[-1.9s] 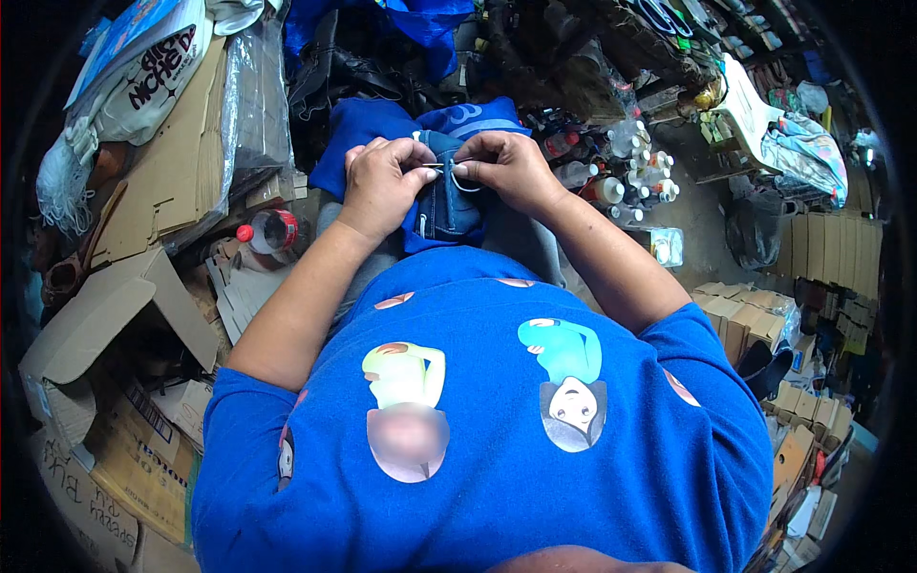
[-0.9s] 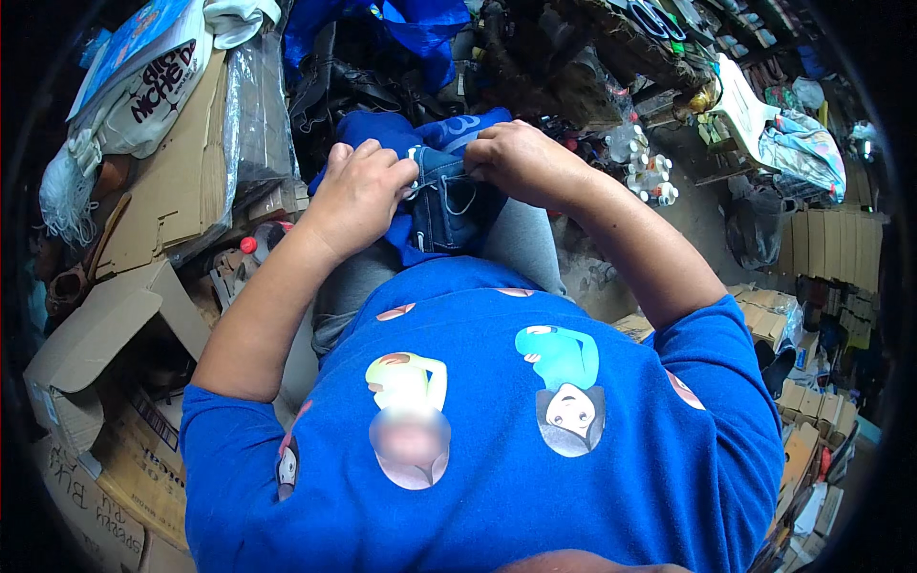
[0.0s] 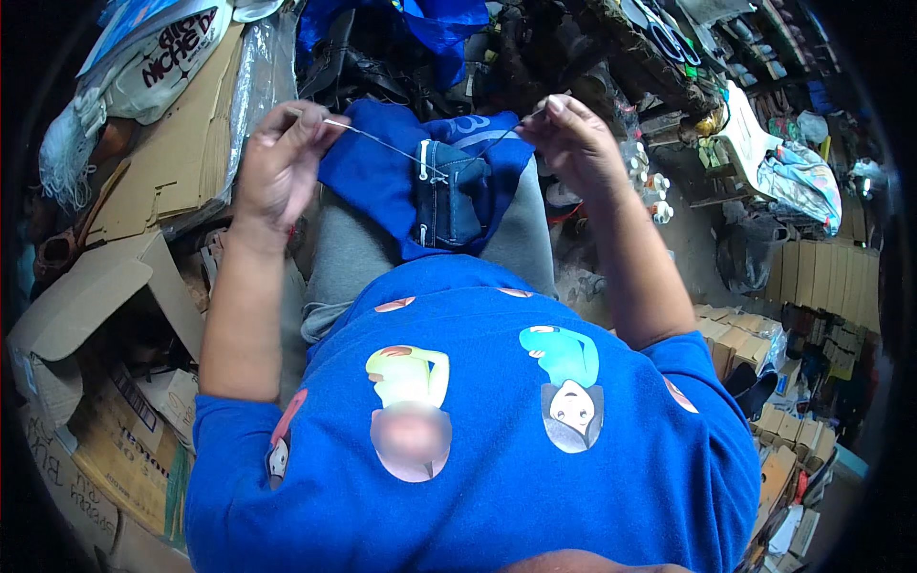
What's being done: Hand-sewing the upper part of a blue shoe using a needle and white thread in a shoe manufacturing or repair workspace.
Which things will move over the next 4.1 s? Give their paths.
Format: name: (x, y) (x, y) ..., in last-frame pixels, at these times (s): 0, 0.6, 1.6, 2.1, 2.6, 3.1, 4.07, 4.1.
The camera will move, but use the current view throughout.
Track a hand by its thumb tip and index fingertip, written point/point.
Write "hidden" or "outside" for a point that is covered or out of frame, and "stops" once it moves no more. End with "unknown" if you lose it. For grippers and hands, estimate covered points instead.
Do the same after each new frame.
sewing needle: (337, 123) hidden hidden hidden hidden hidden (441, 179) (441, 179)
sewing needle: (533, 115) (549, 128) (470, 162) (467, 166) (472, 167) (474, 168) (468, 172) (467, 173)
white thread: (390, 148) (387, 170) (443, 176) (443, 178) (449, 182) stops
left hand: (302, 112)/(314, 119) (326, 116)/(328, 122) (425, 167)/(443, 139) (433, 173)/(453, 149) (440, 180)/(460, 155) (442, 177)/(452, 158) (408, 178)/(421, 168) (409, 177)/(421, 168)
right hand: (557, 103)/(543, 105) (560, 118)/(553, 119) (488, 169)/(481, 159) (491, 169)/(481, 160) (490, 176)/(478, 169) stops

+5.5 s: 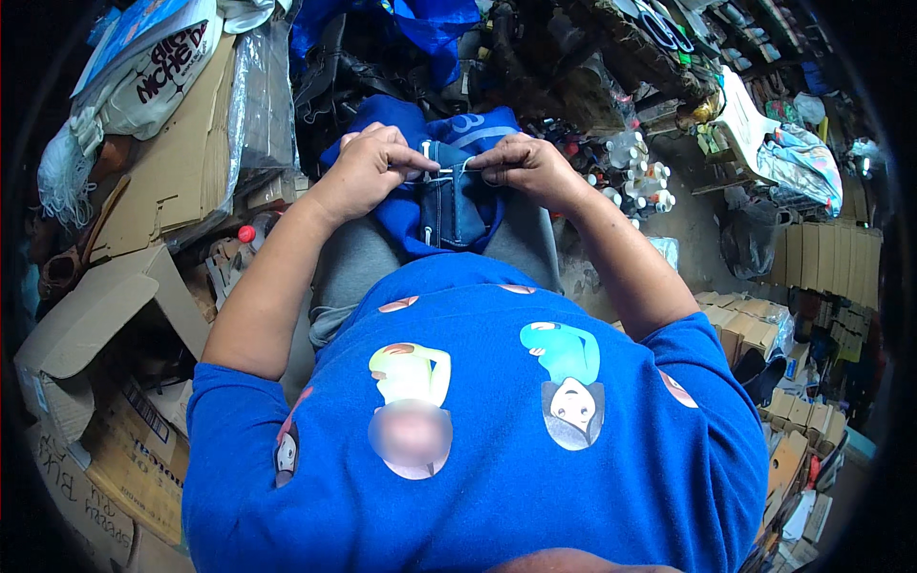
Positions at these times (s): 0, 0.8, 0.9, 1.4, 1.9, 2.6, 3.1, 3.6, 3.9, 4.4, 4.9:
sewing needle: (444, 170) (435, 178) (436, 178) (439, 173) (439, 173) (428, 180) (436, 173) (430, 170) hidden hidden hidden
white thread: (447, 178) (460, 168) (462, 169) (456, 173) (449, 173) (446, 172) (444, 173) (428, 176) (471, 181) (460, 165) (456, 173)
left hand: (411, 176)/(430, 170) (412, 178)/(402, 175) (415, 179)/(405, 175) (428, 180)/(416, 175) (425, 176)/(423, 164) (412, 182)/(408, 172) (421, 177)/(417, 173) (369, 143)/(363, 138) (430, 171)/(424, 168) (394, 178)/(399, 171) (417, 170)/(423, 168)
right hand: (486, 180)/(471, 166) (480, 176)/(487, 172) (478, 177)/(485, 173) (468, 179)/(477, 171) (462, 175)/(471, 176) (468, 176)/(471, 160) (459, 177)/(466, 167) (473, 174)/(484, 174) (464, 174)/(475, 174) (503, 157)/(515, 156) (479, 164)/(481, 160)

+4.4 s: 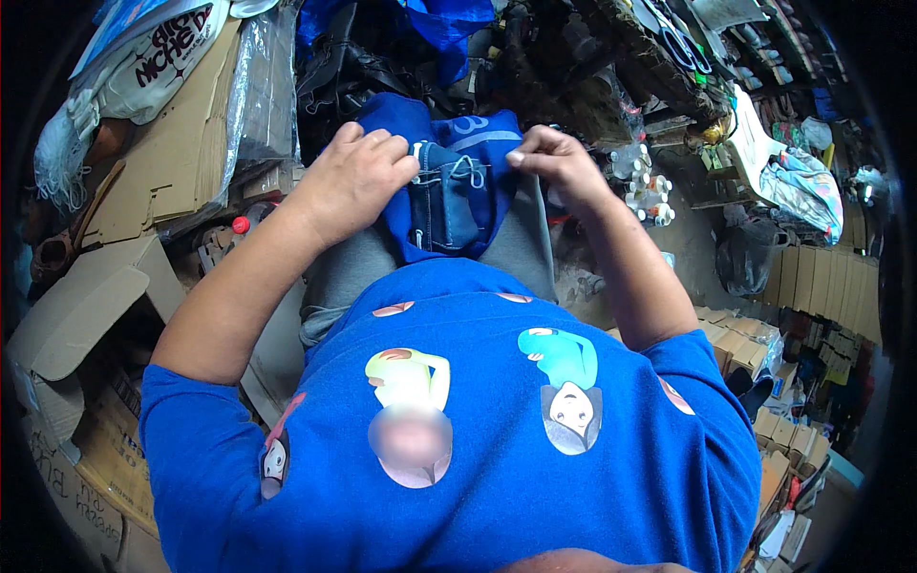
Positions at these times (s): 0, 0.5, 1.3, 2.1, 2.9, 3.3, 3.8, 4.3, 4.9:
blue denim shoe: (447, 201) (449, 208) (456, 202) (451, 204) (453, 202) (453, 202) (450, 203) (452, 202) (443, 237)
sewing needle: hidden hidden hidden hidden (466, 87) (437, 95) (437, 143) (441, 173) (387, 144)
sewing needle: hidden hidden hidden hidden hidden hidden hidden (462, 203) (497, 181)
white thread: (464, 169) (460, 177) (452, 175) (460, 169) (436, 168) (405, 155) (424, 176) (447, 185) (527, 150)
left hand: (395, 178)/(401, 171) (419, 171)/(426, 169) (399, 181)/(409, 178) (430, 172)/(408, 169) (455, 125)/(462, 97) (418, 106)/(416, 94) (405, 148)/(414, 135) (415, 181)/(425, 170) (475, 211)/(479, 205)
right hand: (508, 163)/(520, 163) (483, 170)/(485, 165) (505, 177)/(487, 173) (498, 177)/(515, 167) (497, 87)/(461, 56) (445, 158)/(452, 112) (460, 200)/(460, 192) (471, 210)/(470, 199) (550, 154)/(545, 136)

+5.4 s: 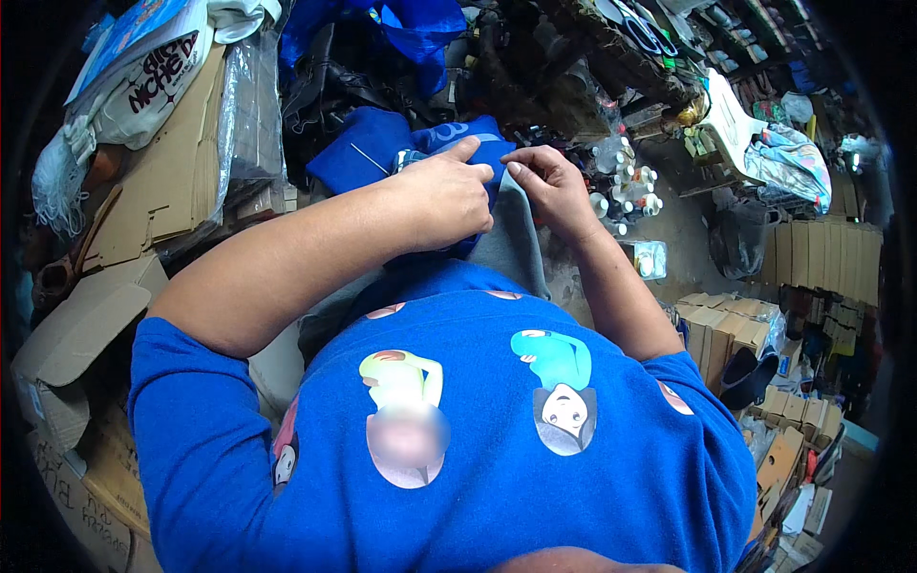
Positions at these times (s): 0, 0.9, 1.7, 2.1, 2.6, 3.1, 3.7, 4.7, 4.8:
blue denim shoe: (410, 162) hidden (428, 206) (434, 209) (429, 208) (438, 208) stops
sewing needle: (368, 158) (368, 158) (401, 159) (419, 188) (371, 143) (313, 180) (284, 101) (420, 181) (426, 181)
sewing needle: (504, 163) hidden hidden hidden hidden (481, 219) hidden (470, 203) (471, 205)
white thread: (499, 172) hidden (403, 199) (415, 191) (411, 169) (373, 183) (378, 174) (425, 184) (427, 185)
left hand: (458, 224)/(463, 226) (457, 228)/(460, 224) (396, 162)/(395, 155) (412, 181)/(409, 176) (406, 210)/(399, 194) (297, 189)/(295, 173) (280, 103)/(291, 115) (397, 191)/(406, 183) (401, 187)/(410, 183)
right hand: (511, 168)/(505, 162) (449, 184)/(472, 156) (457, 216)/(461, 187) (455, 204)/(456, 189) (451, 201)/(451, 193) (497, 236)/(495, 229) (564, 131)/(553, 137) (474, 207)/(479, 197) (474, 209)/(478, 197)

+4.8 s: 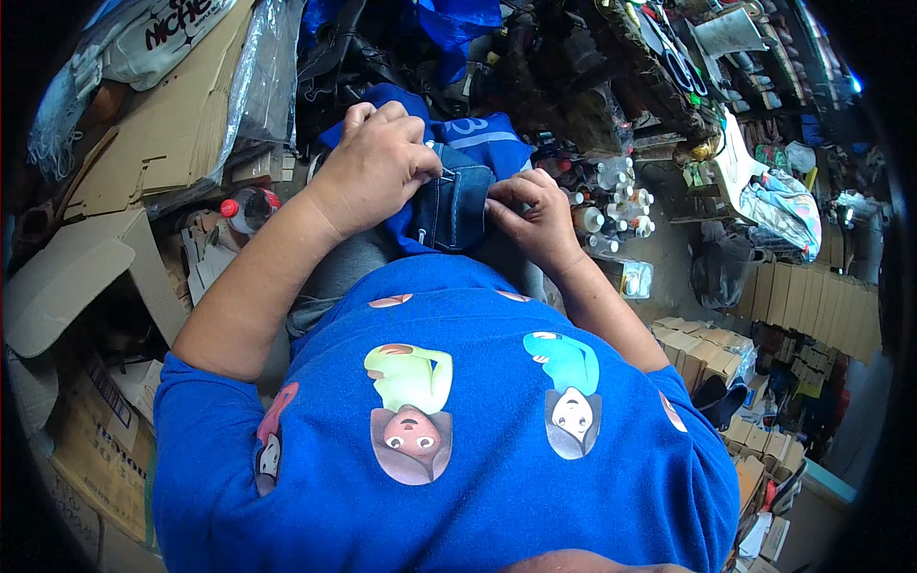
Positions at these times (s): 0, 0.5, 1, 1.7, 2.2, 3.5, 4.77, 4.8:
blue denim shoe: (454, 201) (452, 205) (445, 203) (447, 193) (447, 194) (444, 204) (445, 164) (445, 164)
sewing needle: (486, 203) hidden hidden hidden hidden (556, 198) (525, 157) (524, 156)
white thread: (447, 176) (449, 183) (442, 171) hidden hidden (522, 208) (499, 189) (500, 187)
left hand: (421, 174)/(432, 171) (428, 170)/(438, 173) (430, 175)/(440, 157) (447, 220)/(449, 146) (450, 226)/(456, 152) (498, 191)/(454, 167) (502, 172)/(499, 165) (511, 167)/(507, 162)
right hand: (489, 208)/(494, 197) (482, 215)/(484, 188) (474, 209)/(475, 182) (471, 200)/(473, 194) (465, 205)/(467, 200) (570, 211)/(558, 184) (524, 182)/(523, 177) (525, 174)/(524, 169)

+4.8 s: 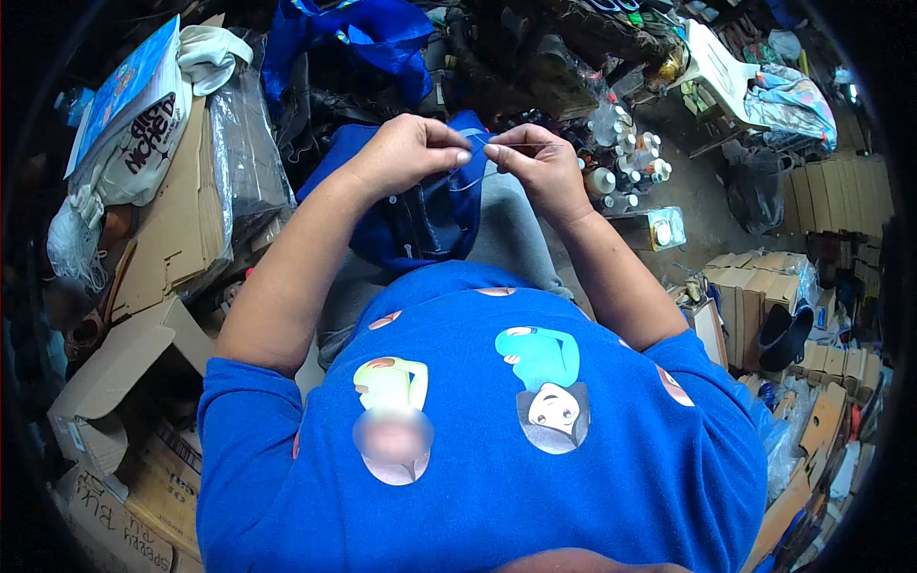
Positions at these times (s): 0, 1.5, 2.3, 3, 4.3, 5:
sewing needle: hidden hidden (417, 106) hidden (438, 92) (440, 52)
white thread: (467, 180) (397, 86) (413, 115) (410, 134) (430, 109) (430, 78)
blue-handled scissors: (609, 3) (609, 3) (609, 3) (609, 3) (609, 3) outside
left hand: (467, 158)/(466, 155) (382, 21)/(389, 13) (411, 118)/(407, 114) (321, 41)/(327, 61) (434, 97)/(427, 91) (420, 73)/(411, 70)
right hand: (486, 160)/(485, 155) (409, 97)/(399, 78) (443, 102)/(434, 93) (463, 70)/(441, 107) outside outside

